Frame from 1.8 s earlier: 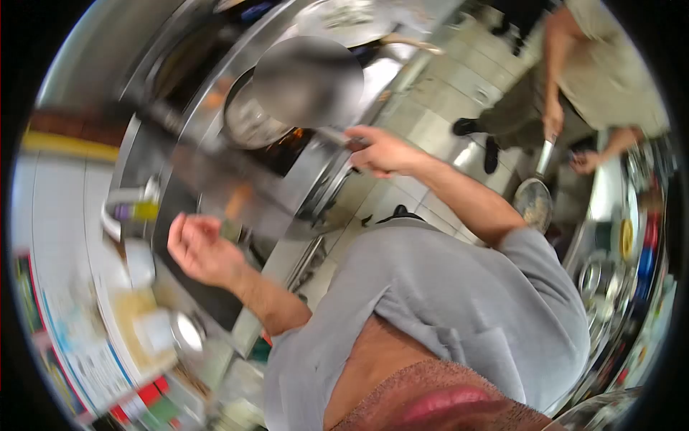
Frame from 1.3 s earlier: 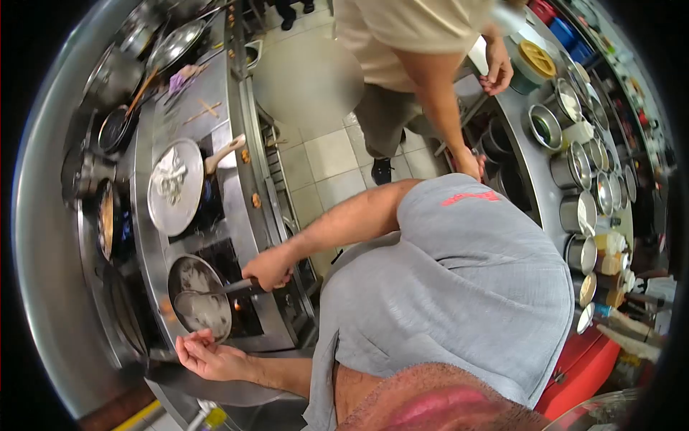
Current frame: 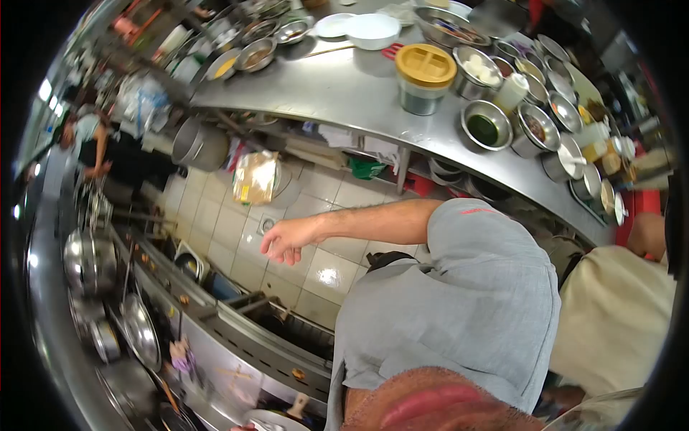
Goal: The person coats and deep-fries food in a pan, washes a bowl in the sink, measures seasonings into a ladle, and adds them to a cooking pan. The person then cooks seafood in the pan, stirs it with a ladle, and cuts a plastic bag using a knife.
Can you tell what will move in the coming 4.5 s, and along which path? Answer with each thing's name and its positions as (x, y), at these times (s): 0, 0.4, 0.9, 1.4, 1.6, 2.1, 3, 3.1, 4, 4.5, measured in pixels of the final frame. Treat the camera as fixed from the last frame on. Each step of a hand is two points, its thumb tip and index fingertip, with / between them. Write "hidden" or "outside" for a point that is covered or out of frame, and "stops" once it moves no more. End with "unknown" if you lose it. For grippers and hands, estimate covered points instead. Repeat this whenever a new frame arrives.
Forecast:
red cooler lid: (644, 207) (644, 207) (644, 207) (644, 207) (644, 207) (644, 207) (644, 207) (644, 207) (644, 207) (647, 230)

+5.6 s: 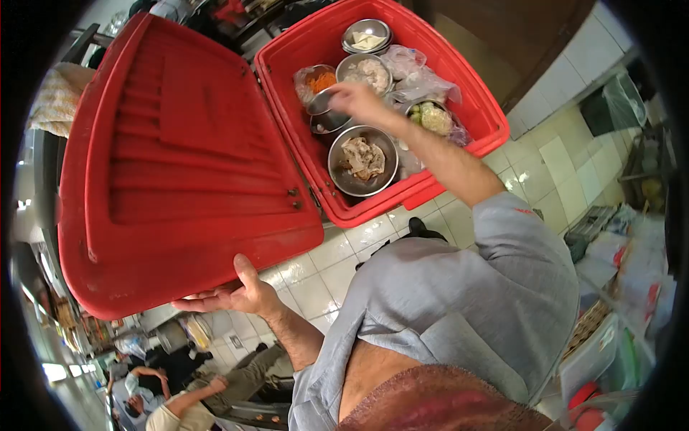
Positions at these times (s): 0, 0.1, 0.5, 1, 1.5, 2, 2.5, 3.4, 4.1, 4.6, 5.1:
red cooler lid: (183, 172) (181, 177) (175, 184) (177, 142) (241, 212) hidden hidden (401, 61) stops
steel bowl of pale raw meat pieces: (365, 74) (362, 76) (363, 77) (390, 53) (342, 266) (220, 390) outside outside outside (448, 426) (489, 420)
left hand: (234, 253)/(172, 296) (234, 249)/(173, 295) (243, 254)/(178, 301) (251, 255)/(176, 301) (283, 353)/(261, 312) (227, 391)/(226, 381) outside outside outside (445, 429)/(456, 422) (479, 425)/(485, 415)
right hand: (336, 105)/(329, 95) (370, 80)/(370, 79) (381, 77)/(380, 77) (419, 57)/(404, 45) (360, 269)/(340, 250) (206, 367)/(205, 361) (233, 430)/(232, 430) outside outside outside outside

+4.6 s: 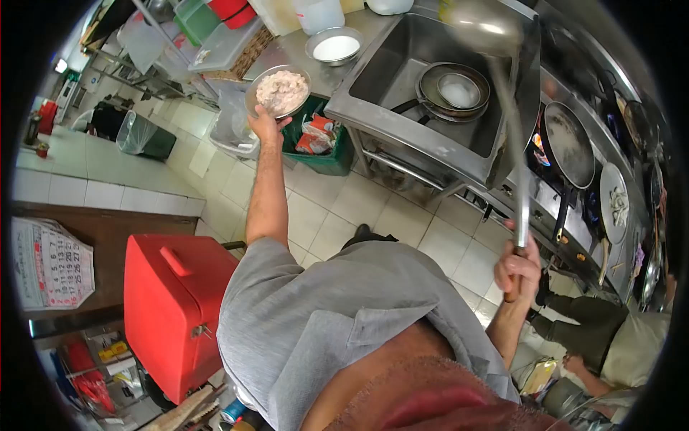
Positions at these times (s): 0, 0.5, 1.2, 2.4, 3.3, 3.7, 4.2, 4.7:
long steel ladle with wooden grip: (514, 151) (287, 80) (282, 76) (272, 88) (288, 62) (547, 126) (586, 179) (573, 179)
steel bowl of pale raw meat pieces: (279, 93) (269, 66) (277, 59) (281, 57) (283, 57) (262, 66) (326, 67) (428, 81)
left hand: (260, 100)/(260, 99) (273, 68)/(272, 74) (267, 71)/(262, 67) (268, 69)/(261, 59) (272, 73)/(273, 70) (246, 80)/(249, 77) (300, 83)/(302, 75) (397, 76)/(404, 67)
right hand: (511, 258)/(508, 218) (310, 151)/(312, 134) (293, 134)/(299, 111) (269, 140)/(279, 129) (280, 131)/(282, 110) (492, 209)/(510, 178) (555, 233)/(562, 227) (546, 220)/(548, 214)

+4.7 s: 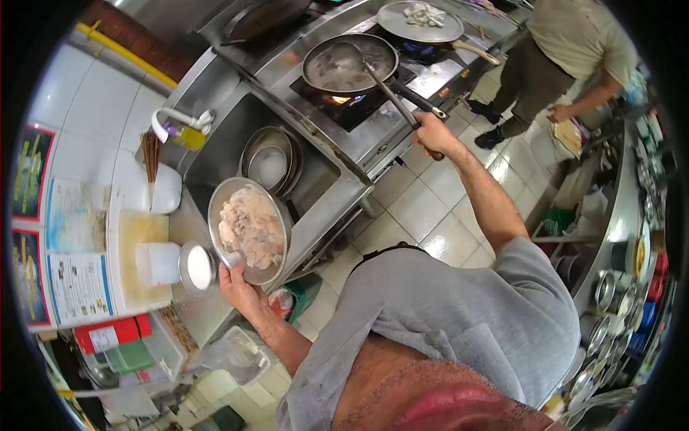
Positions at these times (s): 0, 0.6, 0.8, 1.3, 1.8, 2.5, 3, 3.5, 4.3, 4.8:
long steel ladle with wooden grip: (382, 86) (374, 127) (374, 127) (374, 127) (374, 127) (374, 127) (374, 127) (374, 127) (403, 78) (408, 75)
steel bowl of pale raw meat pieces: (249, 230) (297, 223) (385, 363) outside outside hidden hidden hidden hidden hidden
left hand: (238, 260)/(231, 249) (257, 230)/(273, 207) (352, 345)/(375, 339) outside outside outside outside (407, 383)/(427, 369) (416, 210)/(407, 199) (408, 180)/(400, 177)
right hand: (417, 135)/(412, 127) (385, 251)/(398, 207) outside outside outside outside outside outside (414, 104)/(413, 100) (424, 112)/(419, 103)

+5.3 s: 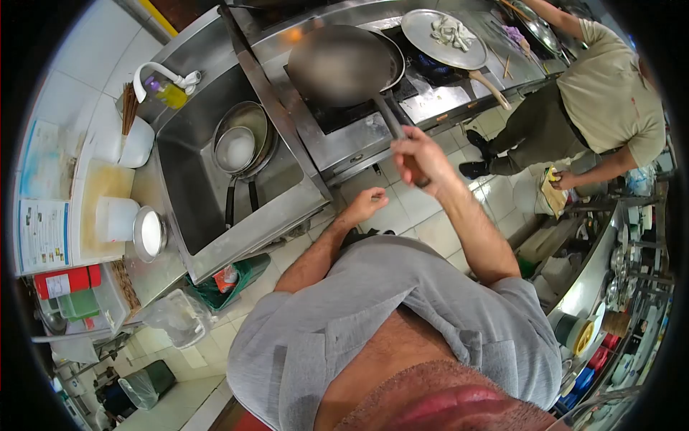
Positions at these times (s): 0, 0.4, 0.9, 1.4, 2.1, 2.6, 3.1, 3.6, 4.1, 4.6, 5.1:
long steel ladle with wooden grip: (382, 108) (386, 100) (391, 107) (395, 103) (392, 114) (404, 119) (421, 112) (453, 105) hidden hidden hidden
left hand: (387, 199)/(385, 190) (385, 193)/(384, 185) (382, 194)/(382, 185) (386, 196)/(386, 187) (404, 209)/(403, 206) (437, 217)/(435, 215) (469, 215)/(467, 214) (495, 215)/(491, 215) (499, 230)/(498, 238) (477, 224)/(477, 235) (477, 225)/(476, 237)
right hand: (396, 139)/(397, 129) (397, 148)/(404, 124) (406, 151)/(409, 123) (405, 128)/(405, 116) (383, 157)/(389, 139) (400, 154)/(398, 146) (424, 138)/(418, 139) (527, 231)/(523, 227) (550, 275)/(551, 277) (569, 300)/(570, 301) (570, 303)/(572, 306)

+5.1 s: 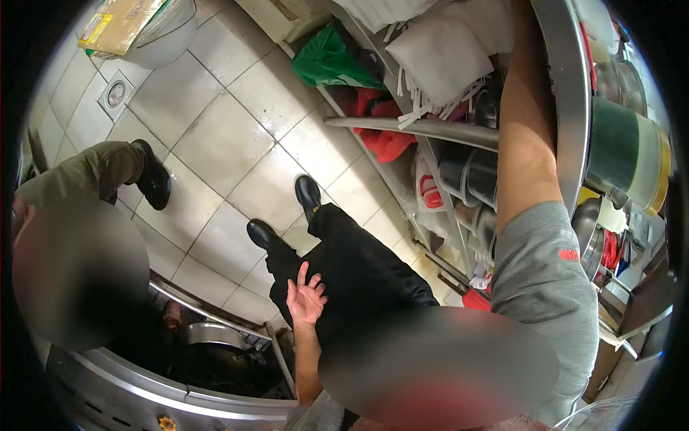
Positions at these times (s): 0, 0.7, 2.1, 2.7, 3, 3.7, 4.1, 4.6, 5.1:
plastic container with yellow lid: (627, 154) (627, 154) (641, 153) (637, 183) (636, 185) (638, 188) (638, 188) (638, 188) hidden

